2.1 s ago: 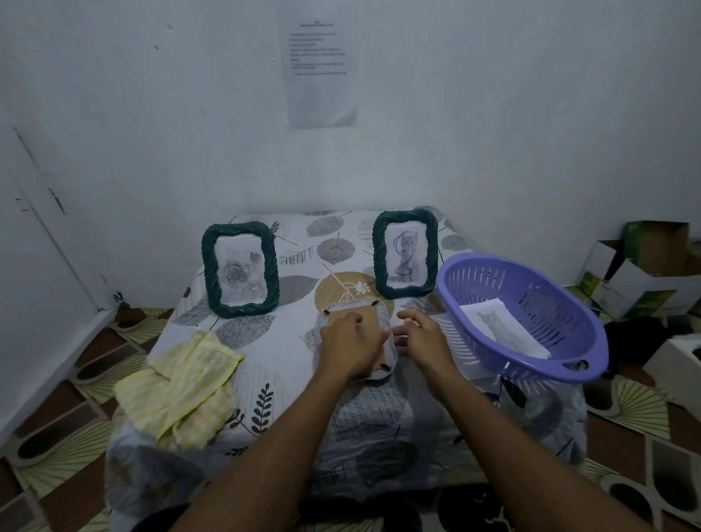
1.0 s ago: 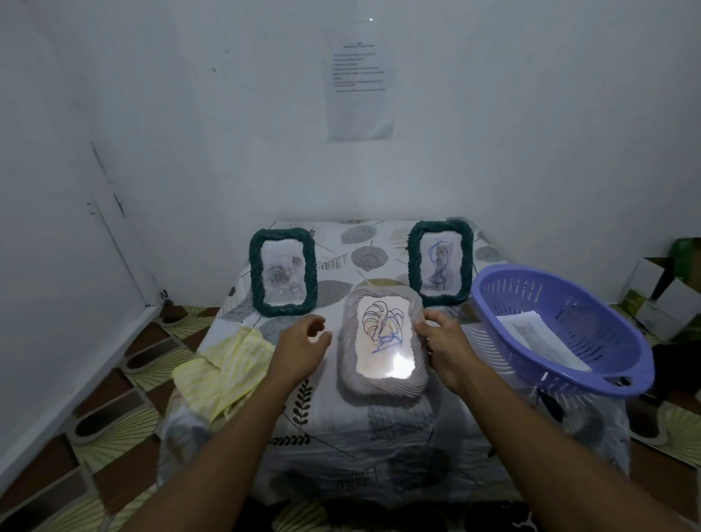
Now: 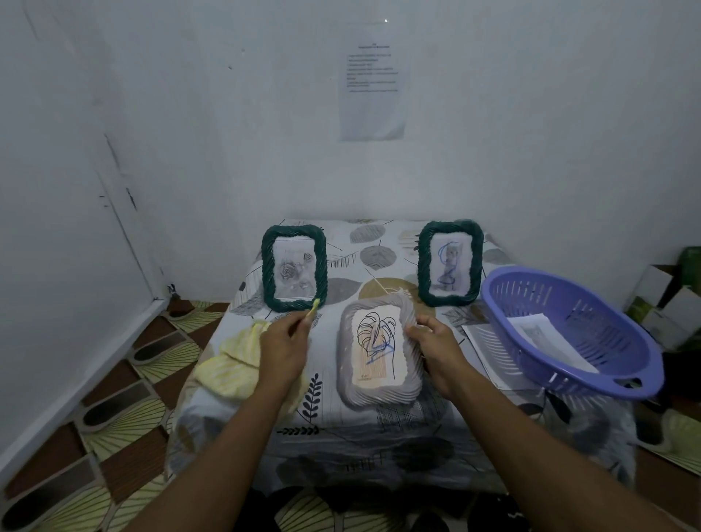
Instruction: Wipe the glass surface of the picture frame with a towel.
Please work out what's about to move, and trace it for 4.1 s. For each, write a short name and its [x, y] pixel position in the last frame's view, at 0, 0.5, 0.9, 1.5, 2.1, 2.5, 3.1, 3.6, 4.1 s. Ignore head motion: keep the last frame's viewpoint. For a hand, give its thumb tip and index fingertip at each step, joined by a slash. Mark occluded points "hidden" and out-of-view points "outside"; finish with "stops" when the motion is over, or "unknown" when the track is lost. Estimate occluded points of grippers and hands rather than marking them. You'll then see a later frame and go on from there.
gray picture frame with leaf drawing: [379, 349] [406, 344] [402, 329] [401, 340] [413, 319] [410, 313] [402, 319] [416, 306] [408, 324]
yellow checked towel: [241, 365] [307, 351] [315, 349] [305, 349] [311, 351] [299, 356] [301, 353] [332, 347] [307, 361]
left hand: [308, 317]/[314, 314] [410, 371]/[402, 324] [413, 369]/[418, 331] [405, 342]/[401, 304] [418, 348]/[410, 308] [403, 335]/[392, 300] [407, 316]/[390, 276] [441, 371]/[445, 338] [406, 343]/[395, 302]
right hand: [404, 329]/[401, 321] [422, 326]/[417, 320] [431, 314]/[423, 307] [424, 321]/[413, 312] [447, 305]/[438, 296] [445, 296]/[436, 287] [429, 299]/[416, 290] [451, 302]/[438, 294] [441, 305]/[427, 298]

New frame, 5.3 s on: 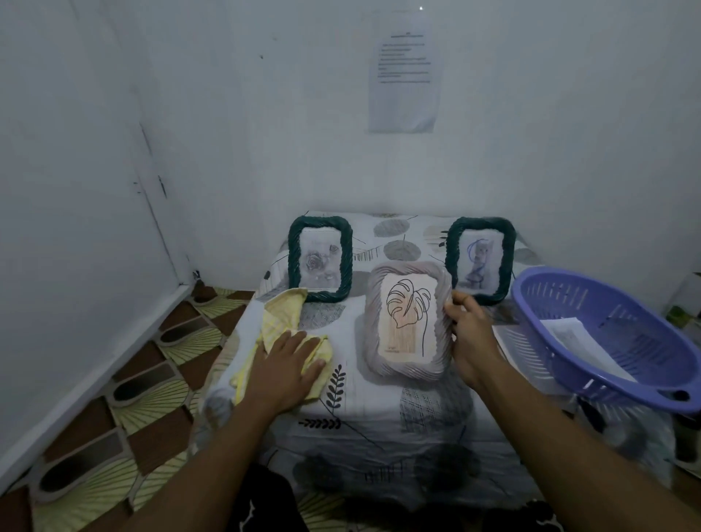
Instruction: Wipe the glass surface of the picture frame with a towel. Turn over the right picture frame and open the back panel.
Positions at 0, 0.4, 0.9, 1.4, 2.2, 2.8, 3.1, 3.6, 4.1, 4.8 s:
gray picture frame with leaf drawing: [406, 321] [398, 304] [423, 289] [429, 253] [425, 236] [424, 236] [420, 244] stops
green picture frame: [480, 260] [480, 260] [480, 260] [480, 260] [480, 260] [480, 260] [480, 260] [480, 260] [479, 261] [491, 233]
white paper with small figure sketch: [480, 260] [480, 260] [480, 260] [480, 260] [480, 260] [480, 260] [480, 260] [480, 260] [479, 261] [491, 233]
left hand: [323, 359]/[316, 338] [360, 293]/[372, 304] [379, 288]/[386, 294] [384, 263]/[389, 269] [384, 248]/[389, 252] [394, 266]/[368, 242] [402, 336]/[390, 307] [399, 341]/[389, 315] [399, 339]/[390, 314] [402, 323]/[397, 311]
right hand: [446, 306]/[438, 295] [438, 296]/[427, 287] [448, 294]/[439, 284] [444, 336]/[440, 328] [446, 333]/[440, 321] [445, 334]/[440, 323] [445, 335]/[441, 326] [457, 294]/[452, 283] [507, 241]/[518, 228] [532, 213]/[529, 205]

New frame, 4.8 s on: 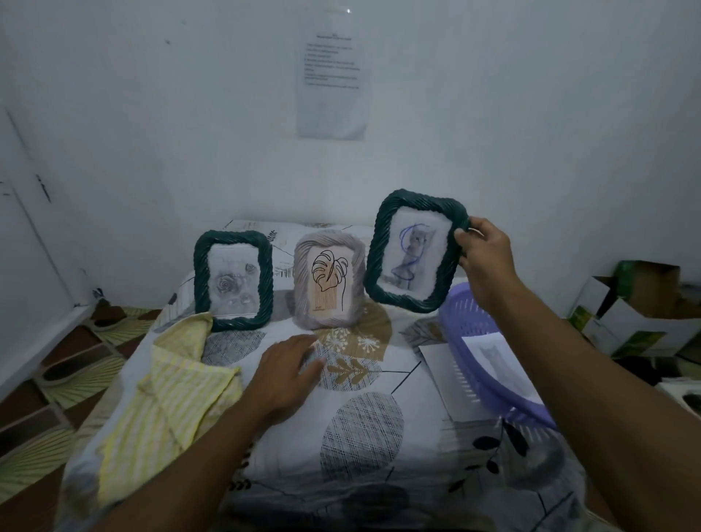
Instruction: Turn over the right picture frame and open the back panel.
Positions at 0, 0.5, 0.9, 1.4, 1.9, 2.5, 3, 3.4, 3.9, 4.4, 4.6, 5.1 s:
green picture frame: [416, 251] [362, 330] [350, 339] [341, 350] [333, 382] [340, 396] [347, 383] [339, 351] [347, 339] [348, 339] [349, 344] [366, 358]
brown cardboard back panel: hidden hidden hidden [341, 353] [331, 387] [339, 399] [347, 383] [337, 352] [346, 340] [348, 339] [349, 345] [366, 359]
white paper with small figure sketch: [416, 251] [362, 329] hidden hidden hidden hidden hidden hidden hidden hidden hidden hidden
left hand: [324, 355]/[321, 339] [321, 328]/[325, 320] [353, 341]/[347, 333] [332, 337]/[301, 285] [292, 320]/[288, 322] [299, 332]/[299, 333] [295, 332]/[305, 311] [290, 330]/[288, 321] [322, 379]/[298, 309] [313, 376]/[302, 309] [315, 379]/[305, 313] [321, 368]/[325, 327]
right hand: [456, 232]/[452, 222] [405, 300]/[398, 288] [350, 291]/[359, 294] [385, 309]/[378, 295] [362, 326]/[368, 320] [369, 332]/[380, 341] [391, 330]/[385, 328] [379, 328]/[374, 320] [369, 364]/[389, 311] [377, 383]/[389, 317] [383, 384]/[391, 321] [408, 374]/[398, 330]

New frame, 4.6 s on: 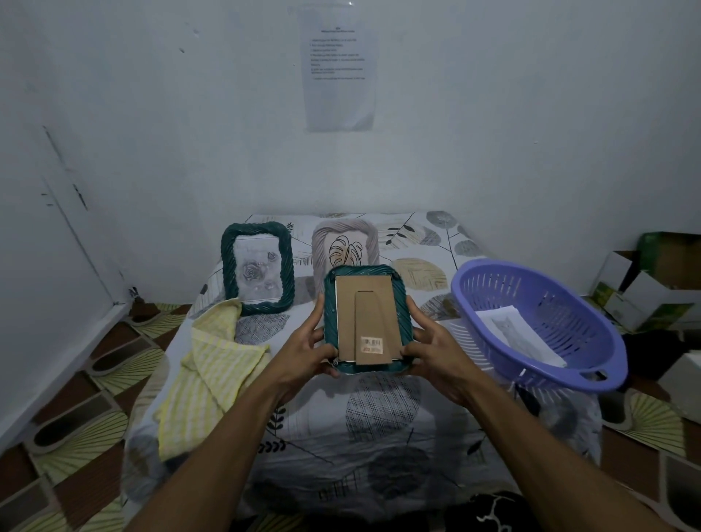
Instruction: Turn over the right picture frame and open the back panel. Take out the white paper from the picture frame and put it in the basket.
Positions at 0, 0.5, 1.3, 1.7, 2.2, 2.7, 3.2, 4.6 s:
green picture frame: [367, 319] [383, 332] [393, 349] [393, 350] [395, 350] [396, 349] [398, 349] [391, 350]
brown cardboard back panel: [367, 319] [383, 332] [393, 348] [393, 349] [394, 349] [397, 347] [397, 346] [317, 351]
left hand: [337, 351]/[325, 293] [342, 341]/[343, 305] [360, 351]/[357, 337] [357, 352]/[356, 337] [357, 353]/[356, 337] [412, 347]/[378, 337] [423, 351]/[380, 335] [328, 351]/[322, 335]
right hand: [400, 353]/[404, 297] [423, 345]/[412, 305] [424, 365]/[426, 325] [427, 369]/[425, 331] [436, 360]/[428, 328] [444, 350]/[431, 330] [442, 356]/[425, 340] [423, 342]/[422, 325]

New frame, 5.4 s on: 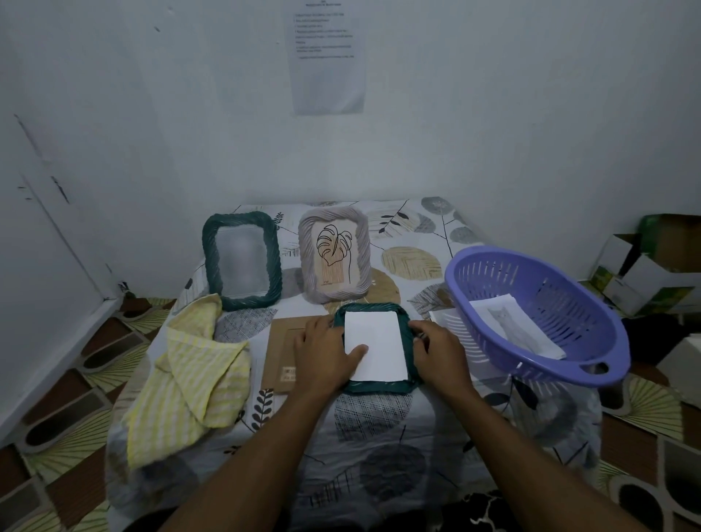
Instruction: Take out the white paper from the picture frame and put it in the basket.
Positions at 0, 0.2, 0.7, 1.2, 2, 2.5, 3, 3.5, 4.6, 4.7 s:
white paper with small figure sketch: [375, 346] [374, 345] [377, 337] [431, 325] [473, 356] stops
white paper with gray cat drawing: [515, 326] [515, 326] [515, 326] [515, 326] [515, 326] [503, 325] [504, 329] [505, 323] [446, 278] [415, 295]
left hand: [365, 343]/[353, 323] [364, 344]/[350, 327] [353, 324]/[353, 321] [402, 316]/[401, 303] [441, 299]/[439, 307] [476, 301]/[458, 277] [479, 300]/[458, 276] [478, 300]/[457, 276] [417, 267]/[410, 258] [392, 280]/[378, 265]
right hand: [419, 338]/[410, 322] [419, 339]/[409, 323] [414, 330]/[404, 314] [466, 319]/[467, 310] [482, 293]/[479, 309] [478, 330]/[498, 321] [484, 324]/[496, 323] [489, 315]/[508, 324] [466, 264]/[473, 253] [438, 284]/[441, 272]

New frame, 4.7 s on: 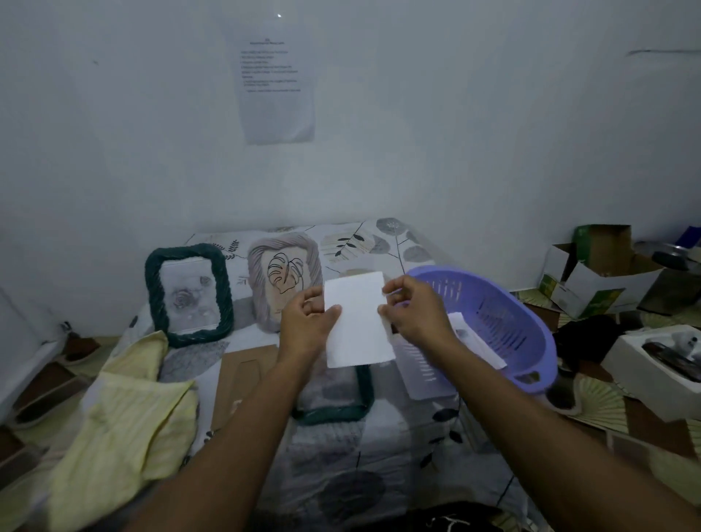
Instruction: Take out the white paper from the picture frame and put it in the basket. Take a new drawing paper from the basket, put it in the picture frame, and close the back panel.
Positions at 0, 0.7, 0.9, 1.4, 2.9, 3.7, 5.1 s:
brown cardboard back panel: [243, 384] [243, 384] [243, 384] [243, 384] [279, 352] [332, 370] [331, 372]
white paper with gray cat drawing: [358, 319] [327, 373] [328, 372] [327, 372] [331, 371] hidden hidden
left hand: [338, 306]/[325, 291] [310, 371]/[306, 350] [309, 368]/[306, 351] [307, 372]/[305, 352] [285, 345]/[266, 336] [307, 362]/[302, 335] [312, 373]/[306, 351]
right hand: [382, 306]/[384, 294] [345, 366]/[349, 353] [346, 365]/[351, 351] [344, 365]/[349, 348] [354, 353]/[353, 345] [344, 355]/[351, 330] [345, 362]/[349, 349]

